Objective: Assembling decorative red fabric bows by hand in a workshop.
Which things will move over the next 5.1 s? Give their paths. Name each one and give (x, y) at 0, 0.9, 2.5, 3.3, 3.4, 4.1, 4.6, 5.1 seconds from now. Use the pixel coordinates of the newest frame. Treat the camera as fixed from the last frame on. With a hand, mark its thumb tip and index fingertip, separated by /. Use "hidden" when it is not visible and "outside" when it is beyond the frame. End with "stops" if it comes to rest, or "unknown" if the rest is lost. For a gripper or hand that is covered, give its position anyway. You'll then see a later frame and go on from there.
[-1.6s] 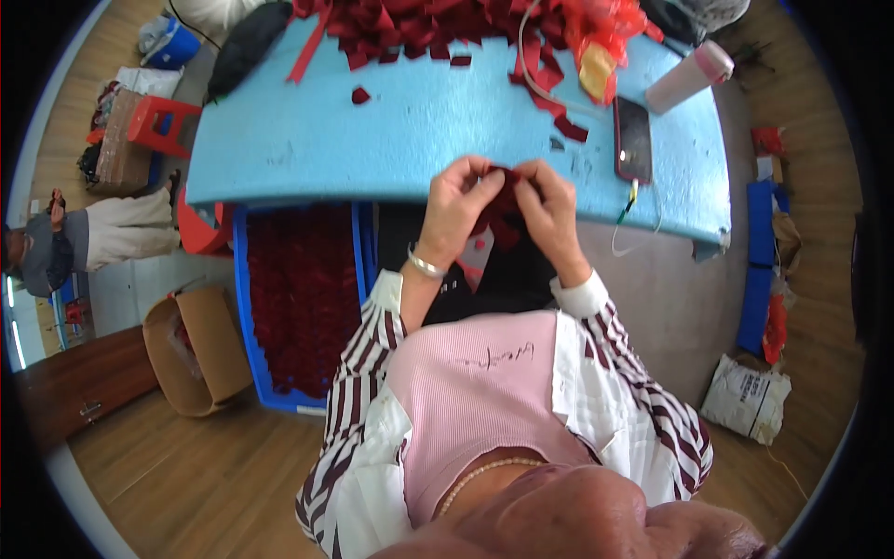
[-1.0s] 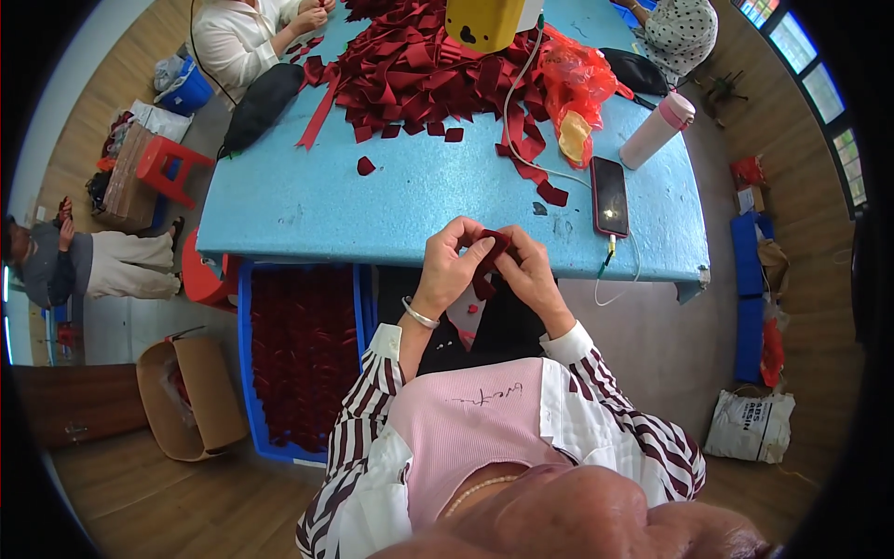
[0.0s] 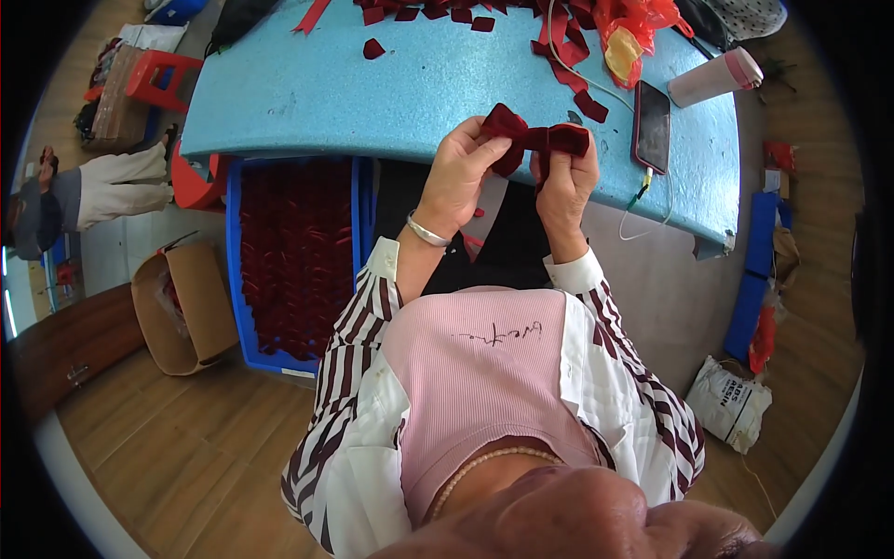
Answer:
dark red velvet bow: (535, 140) (519, 145) (545, 225) (561, 232) (560, 230) (529, 181) (504, 162) (503, 165)
left hand: (505, 138)/(509, 125) (499, 139)/(500, 139) (520, 215)/(538, 216) (546, 224)/(561, 237) (544, 218)/(557, 232) (505, 158)/(510, 176) (477, 140)/(482, 155) (476, 141)/(484, 161)
right hand: (557, 137)/(555, 133) (536, 144)/(529, 147) (565, 218)/(555, 246) (582, 224)/(571, 241) (580, 221)/(569, 237) (559, 175)/(548, 199) (523, 158)/(514, 167) (523, 158)/(510, 176)

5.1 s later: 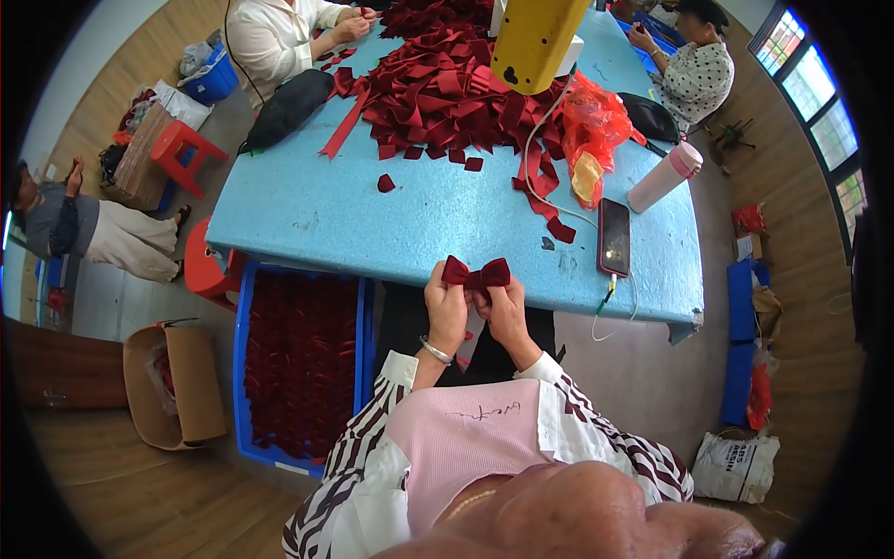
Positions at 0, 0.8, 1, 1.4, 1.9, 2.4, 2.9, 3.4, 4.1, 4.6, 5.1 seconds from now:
dark red velvet bow: (475, 279) (435, 304) (428, 308) (437, 274) (447, 273) (434, 263) (434, 262) (444, 264) (462, 256) (453, 270) (448, 280)
left hand: (459, 265)/(464, 277) (414, 289)/(418, 297) (410, 294)/(414, 301) (421, 263)/(424, 266) (445, 277)/(448, 271) (436, 259)/(438, 269) (434, 257)/(436, 267) (416, 251)/(442, 269) (435, 262)/(436, 260) (448, 271)/(448, 261) (454, 280)/(455, 266)
right hand: (487, 274)/(480, 286) (446, 297)/(439, 311) (446, 298)/(441, 317) (456, 264)/(453, 278) (462, 269)/(457, 277) (454, 278)/(451, 277) (458, 270)/(451, 275) (459, 262)/(456, 259) (463, 256)/(462, 251) (459, 264)/(460, 249) (446, 269)/(448, 262)

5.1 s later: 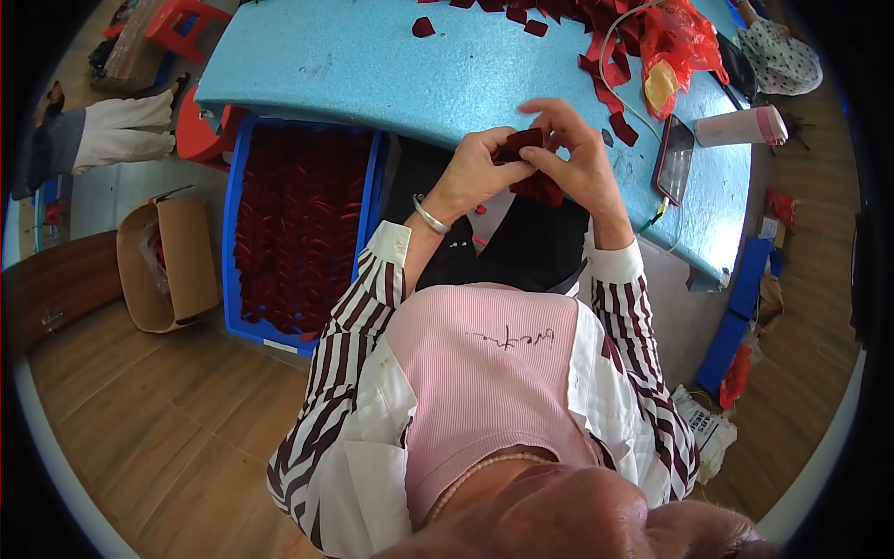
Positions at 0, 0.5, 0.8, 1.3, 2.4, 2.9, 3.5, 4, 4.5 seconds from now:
dark red velvet bow: (528, 164) (518, 161) (527, 162) (541, 220) (514, 444) (378, 473) (582, 507) (555, 429) (568, 283)
left hand: (535, 166)/(538, 144) (530, 163)/(536, 149) (540, 158)/(539, 151) (551, 199)/(558, 183) (535, 445)/(532, 433) (395, 484)/(371, 473) (601, 509)/(593, 505) (584, 420)/(580, 413) (588, 237)/(581, 244)
right hand: (532, 146)/(537, 137) (548, 133)/(545, 119) (540, 125)/(546, 124) (573, 174)/(562, 162) (558, 429)/(561, 420) (406, 478)/(405, 473) (621, 495)/(620, 492) (600, 399)/(594, 393) (615, 248)/(605, 235)

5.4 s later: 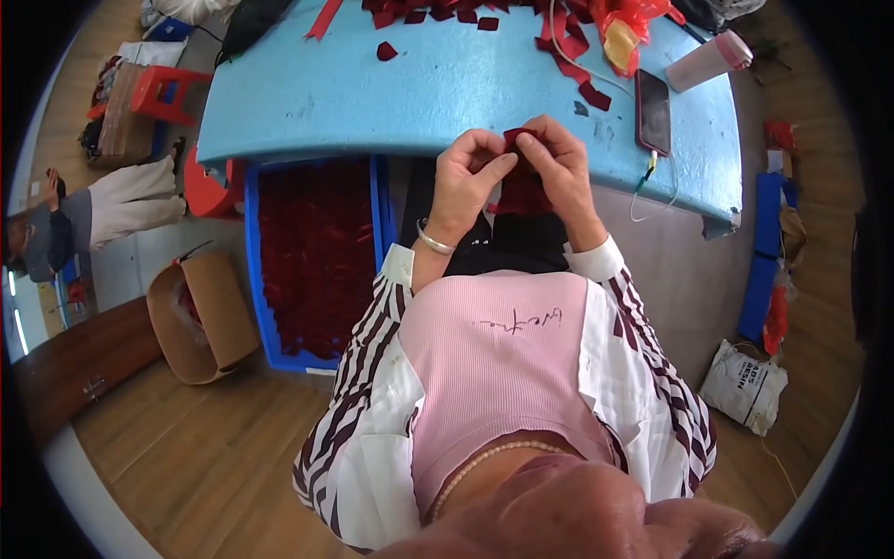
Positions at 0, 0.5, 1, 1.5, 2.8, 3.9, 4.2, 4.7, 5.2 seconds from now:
dark red velvet bow: (520, 175) (510, 189) (506, 192) (504, 193) (494, 196) (486, 194) (498, 198) (484, 180) (478, 179)
left hand: (510, 159)/(502, 152) (497, 166)/(493, 157) (500, 169)/(488, 155) (494, 170)/(489, 156) (476, 174)/(476, 166) (486, 181)/(484, 171) (493, 191)/(486, 183) (493, 179)/(480, 172) (485, 174)/(471, 171)
right hand: (522, 140)/(517, 143) (511, 148)/(506, 154) (508, 151)/(503, 154) (508, 153)/(502, 157) (496, 160)/(493, 164) (484, 159)/(484, 162) (502, 138)/(502, 139) (477, 146)/(483, 146) (464, 151)/(468, 144)

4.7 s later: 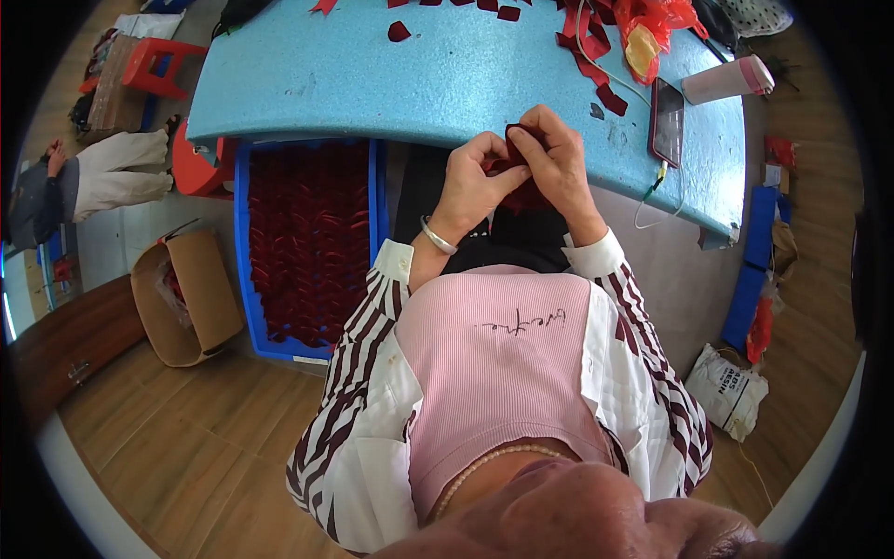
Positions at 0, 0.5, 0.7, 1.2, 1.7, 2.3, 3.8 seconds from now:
dark red velvet bow: (520, 170) (511, 168) (507, 163) (512, 156) (513, 172) (520, 184) (531, 186)
left hand: (528, 170)/(514, 161) (520, 164)/(505, 159) (514, 151)/(499, 150) (515, 157)/(508, 143) (520, 179)/(514, 166) (526, 193)/(519, 177) (530, 190)/(530, 180)
right hand: (516, 133)/(522, 134) (500, 137)/(504, 130) (522, 108)/(519, 111) (534, 143)/(531, 154) (564, 168)/(548, 164) (548, 190)/(537, 177) (557, 195)/(556, 169)

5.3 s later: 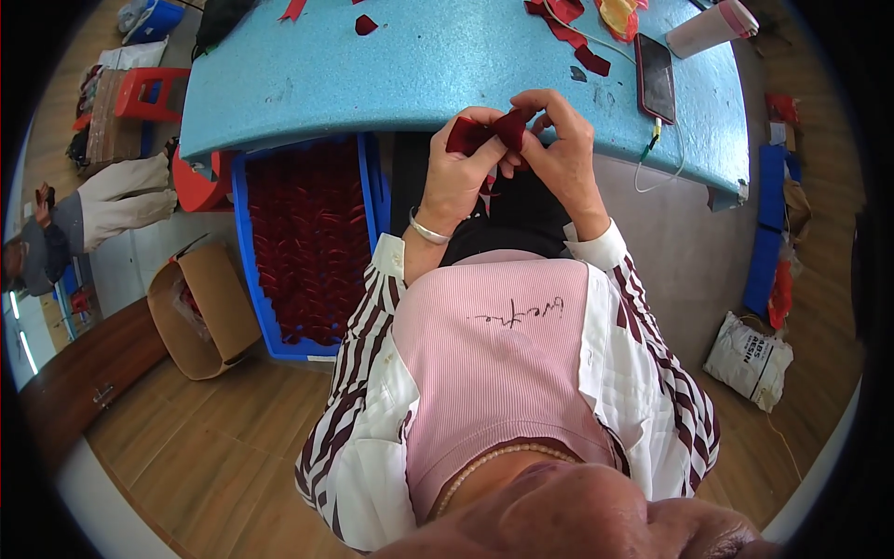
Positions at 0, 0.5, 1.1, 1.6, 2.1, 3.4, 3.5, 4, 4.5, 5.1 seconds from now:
left hand: (508, 136)/(508, 125) (505, 130)/(503, 125) (505, 141)/(506, 126) (489, 127)/(491, 122) (475, 119)/(483, 118) (496, 126)/(501, 123) (488, 122)/(493, 119) (501, 136)/(504, 129) (488, 126)/(492, 125) (497, 135)/(495, 130)
right hand: (519, 126)/(520, 103) (517, 126)/(524, 111) (526, 125)/(530, 113) (528, 130)/(529, 118) (512, 129)/(523, 123) (517, 121)/(523, 116) (522, 123)/(528, 121) (508, 126)/(512, 114) (515, 131)/(514, 113) (518, 129)/(514, 122)

